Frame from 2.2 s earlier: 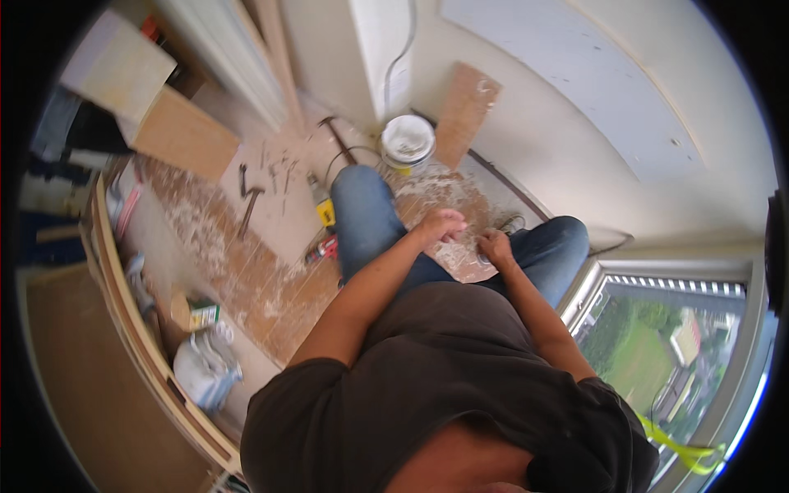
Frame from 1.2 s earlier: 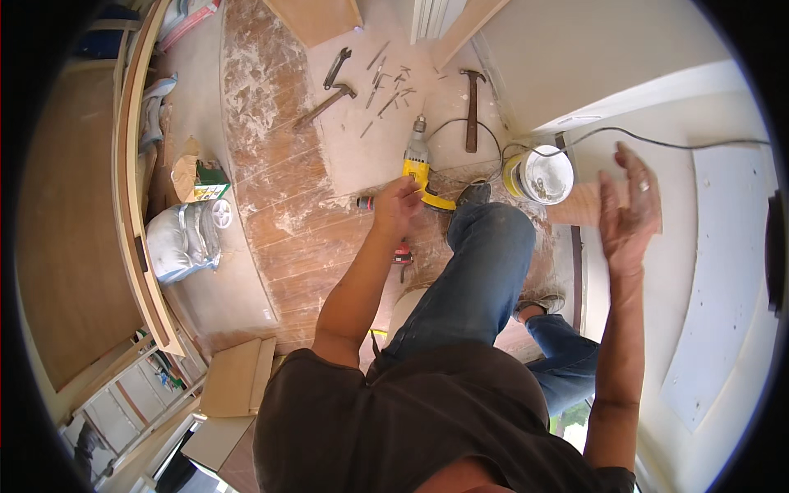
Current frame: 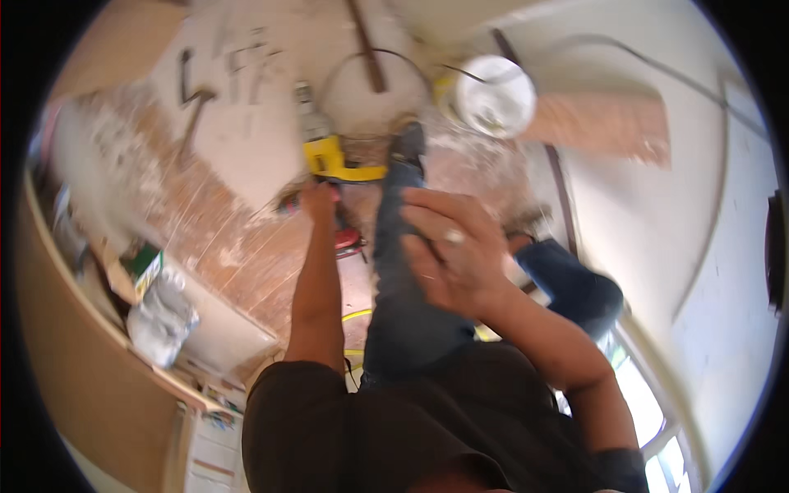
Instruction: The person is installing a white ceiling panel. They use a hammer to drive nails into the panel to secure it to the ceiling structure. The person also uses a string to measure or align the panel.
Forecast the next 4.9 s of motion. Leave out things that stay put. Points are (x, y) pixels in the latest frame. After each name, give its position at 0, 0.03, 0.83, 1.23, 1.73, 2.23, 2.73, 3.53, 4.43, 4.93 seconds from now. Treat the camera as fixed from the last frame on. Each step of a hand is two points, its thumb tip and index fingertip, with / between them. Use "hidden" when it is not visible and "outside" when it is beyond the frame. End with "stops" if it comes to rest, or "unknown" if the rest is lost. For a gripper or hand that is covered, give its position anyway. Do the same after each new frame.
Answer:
thin white string: hidden hidden hidden hidden hidden (497, 271) (544, 295) (627, 335) (636, 292) (634, 293)
left hand: (319, 183)/(316, 184) (321, 185)/(318, 185) (371, 181)/(374, 147) (566, 264)/(564, 250) (555, 224)/(546, 214) (554, 222)/(551, 217) (547, 333)/(564, 317) (671, 333)/(667, 323) (680, 295)/(675, 296) (681, 295)/(677, 295)
right hand: (413, 238)/(413, 211) (411, 239)/(413, 213) (472, 206)/(476, 195) (508, 218)/(513, 215) (510, 208)/(513, 209) (509, 276)/(507, 275) (546, 307)/(540, 309) (667, 329)/(662, 309) (690, 267)/(693, 255) (691, 267)/(694, 255)

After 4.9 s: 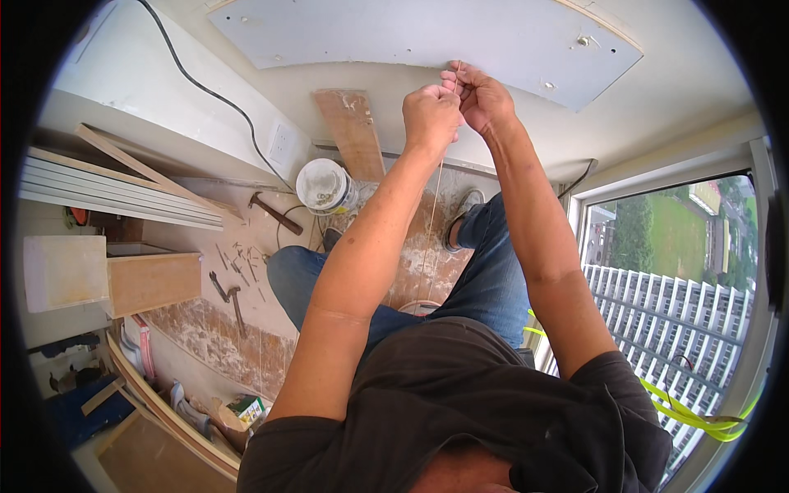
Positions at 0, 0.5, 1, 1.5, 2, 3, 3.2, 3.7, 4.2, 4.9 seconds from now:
thin white string: (443, 160) (444, 164) (451, 162) (454, 166) (448, 168) (382, 212) (370, 221) hidden hidden hidden
left hand: (455, 97)/(460, 102) (458, 93)/(462, 98) (460, 88)/(464, 94) (458, 83)/(464, 90) (463, 96)/(463, 108) (375, 250)/(376, 248) (347, 286)/(351, 283) (296, 351)/(297, 353) (249, 281)/(247, 278) (282, 237)/(276, 233)
right hand: (460, 71)/(452, 65) (463, 69)/(453, 66) (460, 65)/(451, 65) (460, 63)/(452, 63) (464, 67)/(453, 66) (456, 117)/(459, 113) (411, 139)/(411, 140) (425, 216)/(419, 208) (405, 170)/(407, 149) (255, 10)/outside

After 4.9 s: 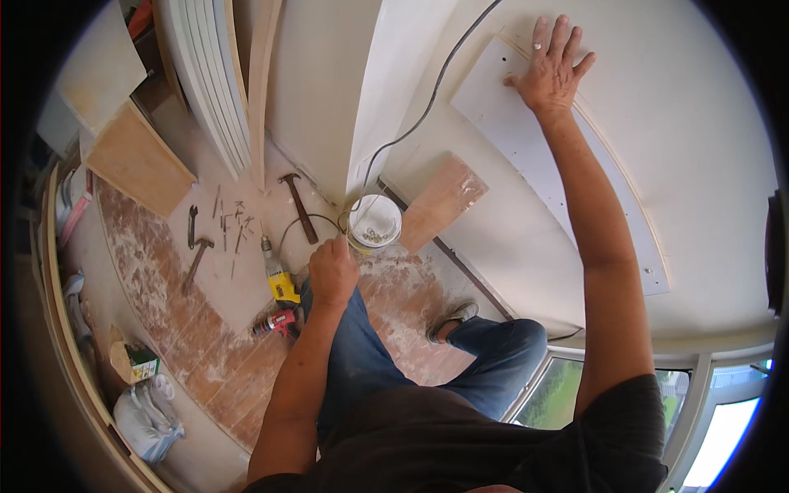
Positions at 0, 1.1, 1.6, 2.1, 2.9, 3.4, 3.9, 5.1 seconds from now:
left hand: (345, 250)/(344, 243) (344, 243)/(343, 238) (325, 237)/(324, 232) (320, 234)/(318, 229) (320, 233)/(319, 230) (324, 234)/(322, 232) (328, 234)/(325, 229) (320, 235)/(320, 230)
right hand: (508, 71)/(540, 17) (532, 268)/(552, 237) (591, 300)/(601, 307) (595, 273)/(636, 296) (610, 266)/(649, 285) (608, 251)/(647, 266) (611, 267)/(644, 259) (627, 253)/(675, 280)

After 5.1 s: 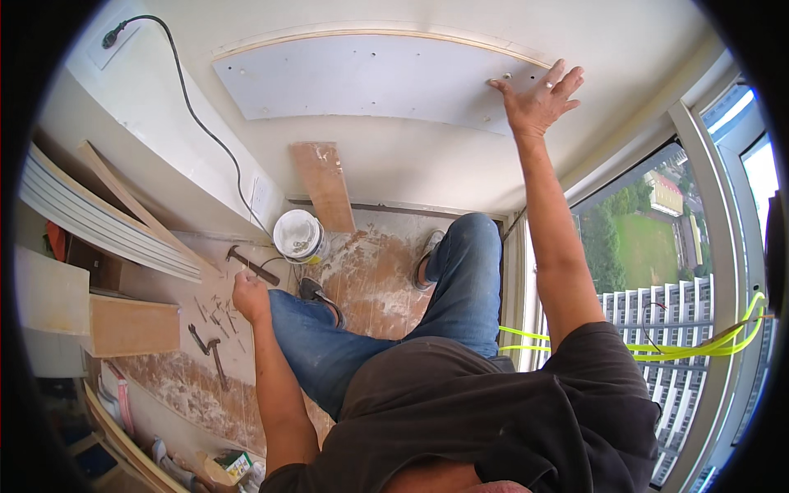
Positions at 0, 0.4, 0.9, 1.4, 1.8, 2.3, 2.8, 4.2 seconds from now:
left hand: (249, 277)/(248, 274) (252, 275)/(251, 274) (263, 274)/(264, 275) (260, 271)/(257, 271) (262, 271)/(258, 269) unknown
right hand: (491, 82)/(562, 62) (505, 80)/(539, 39) (524, 63)/(559, 37) (399, 258)/(400, 241) (406, 284)/(410, 278) (417, 288)/(422, 278) (414, 288)/(420, 278) (407, 295)/(418, 283)

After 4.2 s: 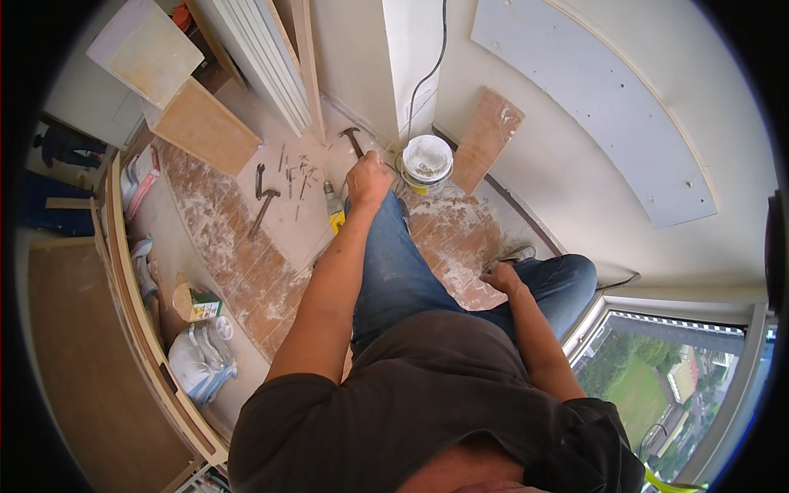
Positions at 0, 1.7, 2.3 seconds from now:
left hand: (380, 163)/(376, 162) (344, 163)/(365, 133) (227, 401)/(197, 126)

